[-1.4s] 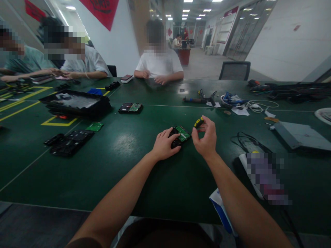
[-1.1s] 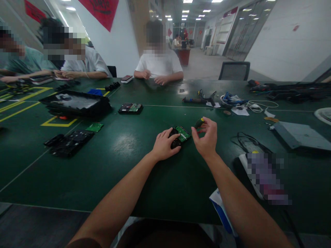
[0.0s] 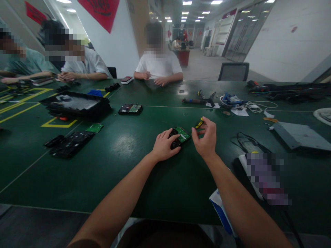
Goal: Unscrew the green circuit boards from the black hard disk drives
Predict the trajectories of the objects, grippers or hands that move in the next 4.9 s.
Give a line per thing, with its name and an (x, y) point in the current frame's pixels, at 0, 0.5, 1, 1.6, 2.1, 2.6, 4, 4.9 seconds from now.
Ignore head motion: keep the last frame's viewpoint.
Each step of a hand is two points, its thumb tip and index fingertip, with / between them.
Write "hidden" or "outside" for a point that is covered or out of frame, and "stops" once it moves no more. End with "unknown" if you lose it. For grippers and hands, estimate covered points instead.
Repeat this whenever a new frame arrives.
right hand: (195, 130)/(204, 116) (194, 130)/(202, 117) (193, 130)/(199, 115) (192, 130)/(200, 115) (194, 129)/(201, 114) (194, 129)/(202, 115) (195, 127)/(197, 118) (203, 123)/(200, 122)

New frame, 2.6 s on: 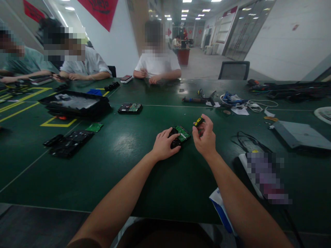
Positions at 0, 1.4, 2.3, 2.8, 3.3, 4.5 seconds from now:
right hand: (194, 128)/(203, 114) (195, 126)/(198, 117) (203, 122)/(200, 121) (207, 120)/(198, 119) (202, 122)/(199, 123) (201, 123)/(200, 123)

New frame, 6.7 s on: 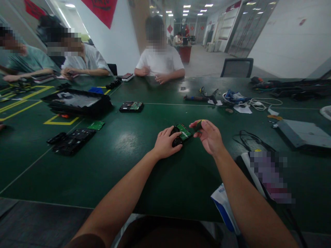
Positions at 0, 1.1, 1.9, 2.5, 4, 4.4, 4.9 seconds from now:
right hand: (202, 121)/(197, 122) (210, 118)/(200, 119) (210, 117)/(199, 119) (208, 118)/(198, 120) (213, 118)/(199, 120) (206, 119)/(196, 120) (204, 120)/(197, 120)

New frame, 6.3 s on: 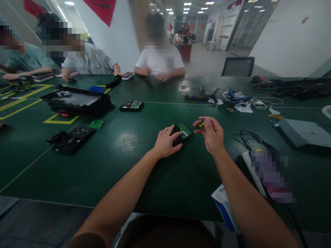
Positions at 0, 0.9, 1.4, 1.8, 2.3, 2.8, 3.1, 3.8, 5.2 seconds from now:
black and yellow screwdriver: (200, 125) (200, 122) (197, 123) (198, 122) (200, 121) (196, 121) (196, 123) (194, 115) (197, 120)
right hand: (207, 119)/(200, 118) (199, 122)/(196, 114) (193, 127)/(197, 114) (195, 127)/(204, 109) (198, 119)/(195, 112) (195, 118)/(194, 117) (195, 123)/(195, 122) (192, 113)/(191, 112) (195, 121)/(194, 118)

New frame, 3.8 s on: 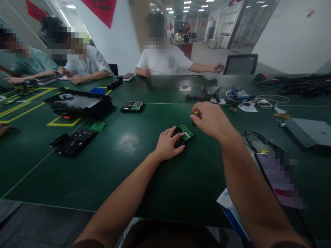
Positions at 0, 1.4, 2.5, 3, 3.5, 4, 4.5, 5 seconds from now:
black and yellow screwdriver: (195, 116) (199, 121) (199, 122) stops
right hand: (193, 115)/(193, 114) (197, 123)/(196, 120) (198, 124)/(195, 121) (197, 124)/(198, 123) (197, 123)/(198, 122) (198, 123)/(197, 121) stops

